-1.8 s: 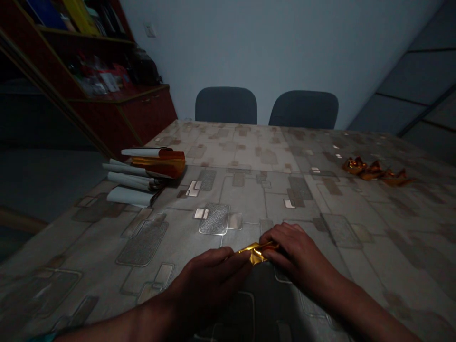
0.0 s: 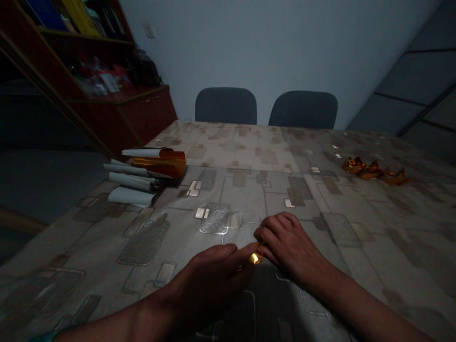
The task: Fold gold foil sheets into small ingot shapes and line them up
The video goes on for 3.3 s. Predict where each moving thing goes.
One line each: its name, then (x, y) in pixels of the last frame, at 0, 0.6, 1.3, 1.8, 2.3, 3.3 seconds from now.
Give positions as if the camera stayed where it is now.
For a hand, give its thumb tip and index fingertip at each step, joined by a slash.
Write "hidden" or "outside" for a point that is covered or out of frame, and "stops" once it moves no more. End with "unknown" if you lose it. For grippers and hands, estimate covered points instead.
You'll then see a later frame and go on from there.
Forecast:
right hand: (254, 248)/(258, 242) (265, 253)/(269, 260) (271, 264)/(272, 259) (267, 253)/(273, 261) (266, 254)/(273, 254) (259, 256)/(262, 266)

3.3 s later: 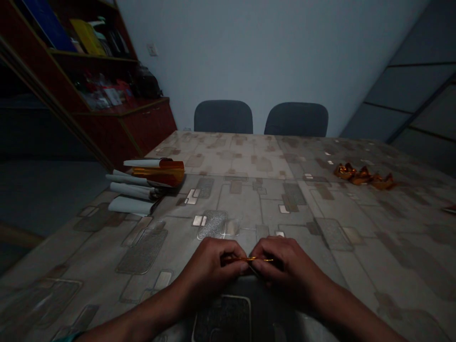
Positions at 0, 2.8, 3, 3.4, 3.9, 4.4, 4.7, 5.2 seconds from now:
right hand: (254, 261)/(257, 271) (253, 251)/(259, 252) (253, 251)/(258, 251) (255, 245)/(260, 248) (257, 253)/(255, 260) (271, 258)/(263, 261) (275, 262)/(266, 262) (259, 272)/(259, 261)

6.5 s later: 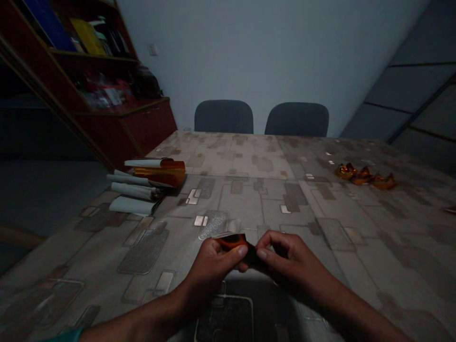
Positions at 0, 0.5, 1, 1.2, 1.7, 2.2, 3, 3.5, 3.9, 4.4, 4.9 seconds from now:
folded gold foil sheet: (246, 248) (247, 250) (244, 247) (245, 247) (242, 249) (243, 257) (239, 248) (242, 255) (241, 254) (241, 249) (242, 248)
left hand: (250, 247)/(249, 254) (250, 249)/(248, 254) (244, 242)/(239, 243) (247, 243)/(241, 239) (246, 246)/(239, 240) (251, 255)/(243, 246) (250, 252)/(244, 246) (249, 256)/(242, 252) (248, 255)/(241, 254) (249, 260)/(245, 257) (253, 260)/(247, 251)
right hand: (256, 251)/(259, 262) (256, 249)/(258, 257) (258, 247)/(250, 231) (252, 251)/(247, 233) (258, 259)/(247, 252) (255, 278)/(247, 276) (249, 267)/(250, 270) (250, 275)/(247, 276) (249, 278)/(252, 278) (246, 265)/(257, 271) (249, 259)/(257, 262)

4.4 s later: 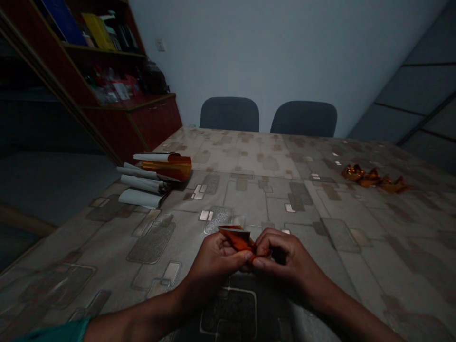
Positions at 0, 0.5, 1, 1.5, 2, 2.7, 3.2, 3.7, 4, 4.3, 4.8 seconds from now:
folded gold foil sheet: (246, 244) (247, 243) (250, 243) (248, 240) (246, 235) (245, 236) (246, 238) stops
left hand: (255, 255)/(250, 252) (258, 255)/(252, 247) (255, 242)/(255, 242) (256, 246)/(253, 244) (250, 236)/(248, 235) (252, 238)/(251, 240) (251, 240)/(252, 241) (252, 240)/(252, 243) (250, 239)/(249, 240) (248, 237)/(248, 240) (253, 240)/(249, 245)
right hand: (251, 260)/(261, 266) (255, 254)/(262, 258) (258, 246)/(266, 254) (258, 251)/(266, 259) (258, 242)/(263, 243) (255, 247)/(265, 252) (258, 243)/(261, 248) (257, 251)/(262, 251) (258, 252)/(260, 247) (260, 244)/(264, 249) (254, 254)/(256, 249)

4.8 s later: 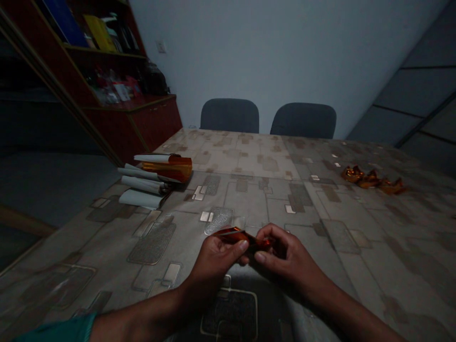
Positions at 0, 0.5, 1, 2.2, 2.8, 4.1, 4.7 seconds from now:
folded gold foil sheet: (247, 241) (247, 238) (247, 240) (244, 234) (245, 235) (248, 234) (245, 229)
left hand: (253, 241)/(250, 246) (253, 240)/(251, 243) (249, 238)/(245, 240) (246, 235)/(243, 233) (248, 236)/(239, 233) (241, 231)/(233, 211) (242, 229)/(232, 225)
right hand: (255, 255)/(256, 250) (256, 257)/(257, 240) (263, 239)/(267, 245) (262, 243)/(263, 247) (260, 239)/(262, 244) (263, 237)/(266, 245) (263, 234)/(262, 232)

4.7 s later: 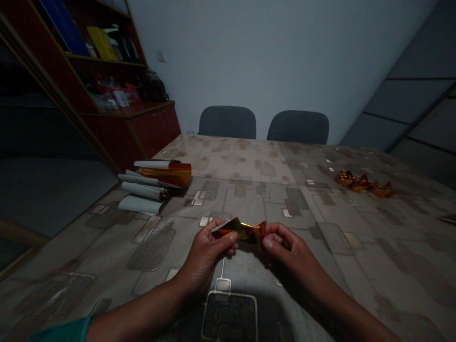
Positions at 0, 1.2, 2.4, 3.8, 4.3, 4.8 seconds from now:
folded gold foil sheet: (244, 233) (250, 243) (248, 241) (247, 246) stops
left hand: (242, 233)/(231, 229) (250, 259)/(244, 245) (249, 243)/(238, 239) (251, 255)/(245, 238) (252, 256)/(251, 245) (250, 253)/(245, 242)
right hand: (261, 237)/(261, 236) (261, 231)/(262, 235) (256, 243)/(263, 248) (255, 250)/(263, 260) (252, 254)/(260, 263) (253, 253)/(256, 241)

